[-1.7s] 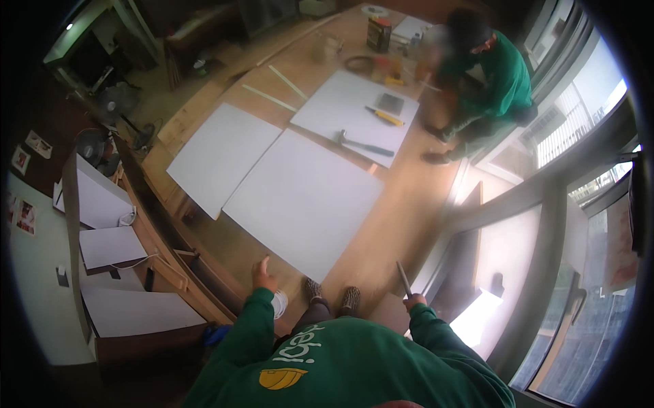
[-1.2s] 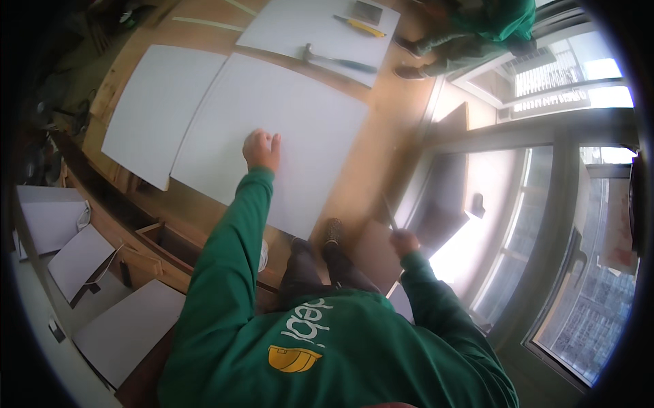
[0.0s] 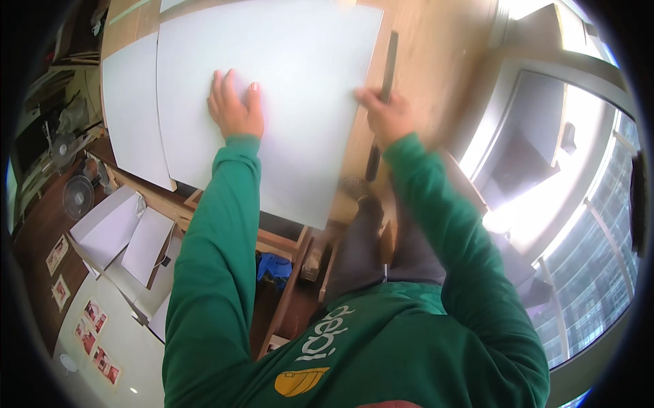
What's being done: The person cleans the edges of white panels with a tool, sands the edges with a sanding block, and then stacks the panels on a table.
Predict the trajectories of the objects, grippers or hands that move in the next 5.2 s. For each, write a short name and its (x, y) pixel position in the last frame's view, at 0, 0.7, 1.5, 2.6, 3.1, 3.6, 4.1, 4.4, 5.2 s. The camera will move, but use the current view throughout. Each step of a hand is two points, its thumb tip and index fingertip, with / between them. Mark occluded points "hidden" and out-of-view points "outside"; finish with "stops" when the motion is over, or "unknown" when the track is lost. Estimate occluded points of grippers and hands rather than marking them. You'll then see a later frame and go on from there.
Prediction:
flat metal file with black handle: (384, 104) (344, 233) (437, 74) (447, 39) (430, 28) (429, 28) (445, 41) (420, 62) (398, 57)
right hand: (356, 92)/(359, 96) (324, 228)/(328, 229) (422, 67)/(419, 44) (423, 32)/(413, 22) (408, 24)/(398, 17) (407, 22)/(395, 16) (417, 29)/(416, 25) (399, 33)/(398, 38) (387, 27)/(387, 23)

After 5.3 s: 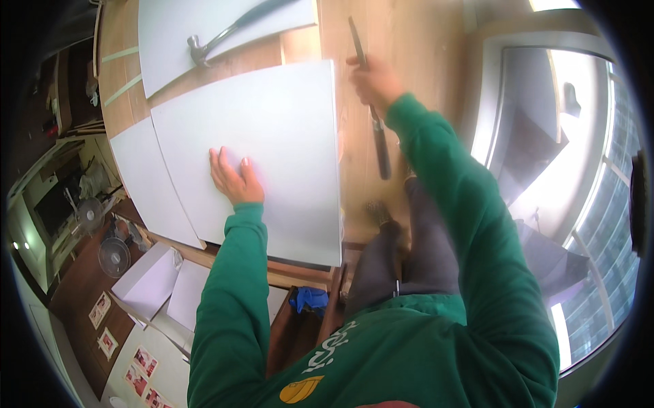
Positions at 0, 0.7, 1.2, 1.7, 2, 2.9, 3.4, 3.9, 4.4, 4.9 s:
flat metal file with black handle: (371, 96) (414, 58) (404, 68) (403, 70) (395, 69) (378, 78) (402, 86) (394, 92) (397, 82) (397, 85)
right hand: (351, 76)/(347, 66) (379, 55)/(361, 51) (369, 63)/(350, 61) (369, 67)/(346, 63) (361, 68)/(338, 64) (344, 64)/(349, 73) (385, 52)/(379, 58) (366, 80)/(371, 82) (383, 80)/(371, 58) (383, 82)/(369, 62)

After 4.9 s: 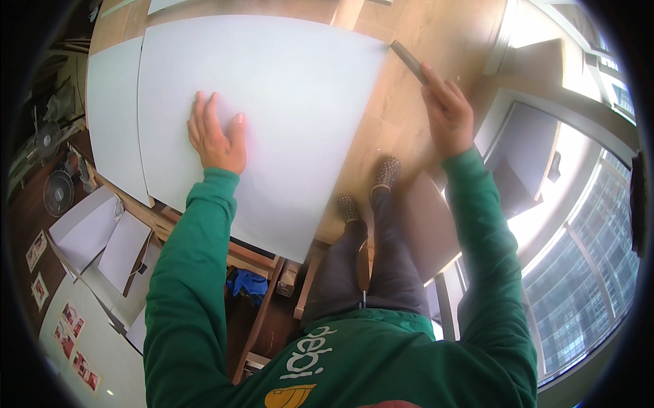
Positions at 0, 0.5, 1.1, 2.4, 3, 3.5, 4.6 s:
flat metal file with black handle: (438, 99) (438, 107) (425, 84) (415, 83) (417, 147) (407, 149) (396, 191)
right hand: (425, 90)/(423, 66) (423, 96)/(418, 72) (408, 76)/(404, 52) (396, 77)/(398, 52) (401, 131)/(403, 107) (389, 132)/(388, 107) (391, 177)/(396, 151)

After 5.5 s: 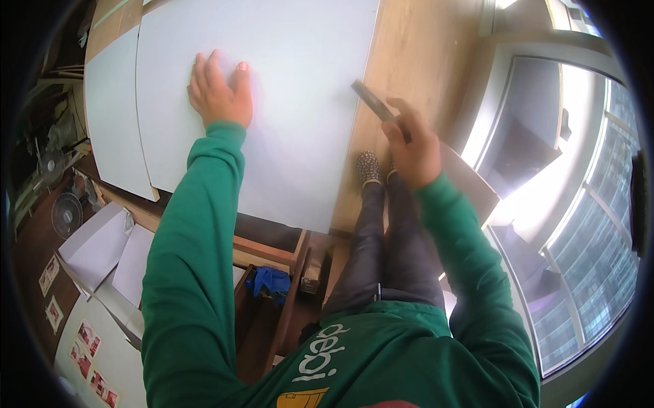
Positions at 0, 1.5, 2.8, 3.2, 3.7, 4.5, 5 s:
flat metal file with black handle: (406, 135) (405, 131) (388, 173) (384, 171) (387, 152) (373, 208) (367, 230)
right hand: (388, 125)/(389, 109) (387, 111)/(378, 88) (368, 154)/(373, 150) (366, 149)/(373, 153) (370, 132)/(374, 134) (355, 191)/(359, 188) (349, 227)/(352, 220)

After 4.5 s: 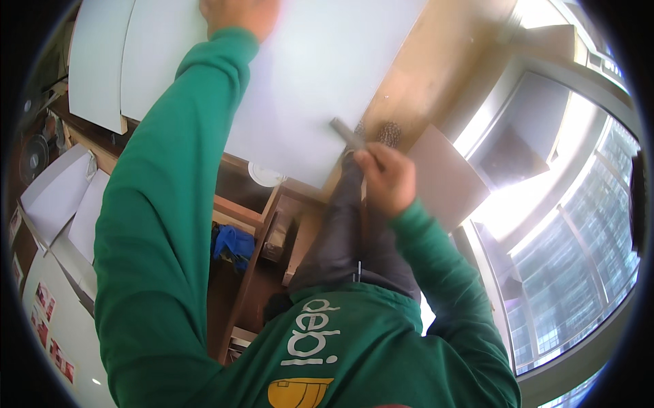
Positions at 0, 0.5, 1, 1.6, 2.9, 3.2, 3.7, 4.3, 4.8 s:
flat metal file with black handle: (380, 167) (366, 192) (366, 203) (364, 204) (366, 211) (363, 209) (366, 177) (379, 190) (382, 131)
right hand: (364, 145)/(367, 143) (346, 185)/(350, 179) (347, 201)/(350, 198) (343, 201)/(346, 196) (344, 201)/(353, 206) (343, 196)/(351, 201) (349, 174)/(358, 182) (359, 172)/(363, 179) (363, 127)/(367, 136)

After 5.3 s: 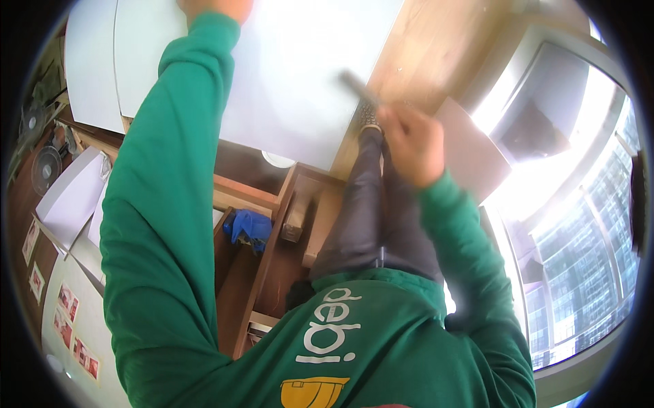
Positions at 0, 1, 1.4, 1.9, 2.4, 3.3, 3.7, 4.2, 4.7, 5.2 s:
flat metal file with black handle: (401, 129) (430, 29) (437, 29) (410, 114) (372, 189) (454, 202) (459, 198) (491, 200) (503, 249) (515, 278)
right hand: (381, 104)/(382, 111) (407, 14)/(408, 28) (415, 19)/(413, 34) (387, 95)/(391, 100) (348, 185)/(354, 183) (450, 190)/(445, 195) (459, 181)/(451, 199) (494, 193)/(480, 181) (502, 243)/(491, 227) (511, 285)/(501, 262)

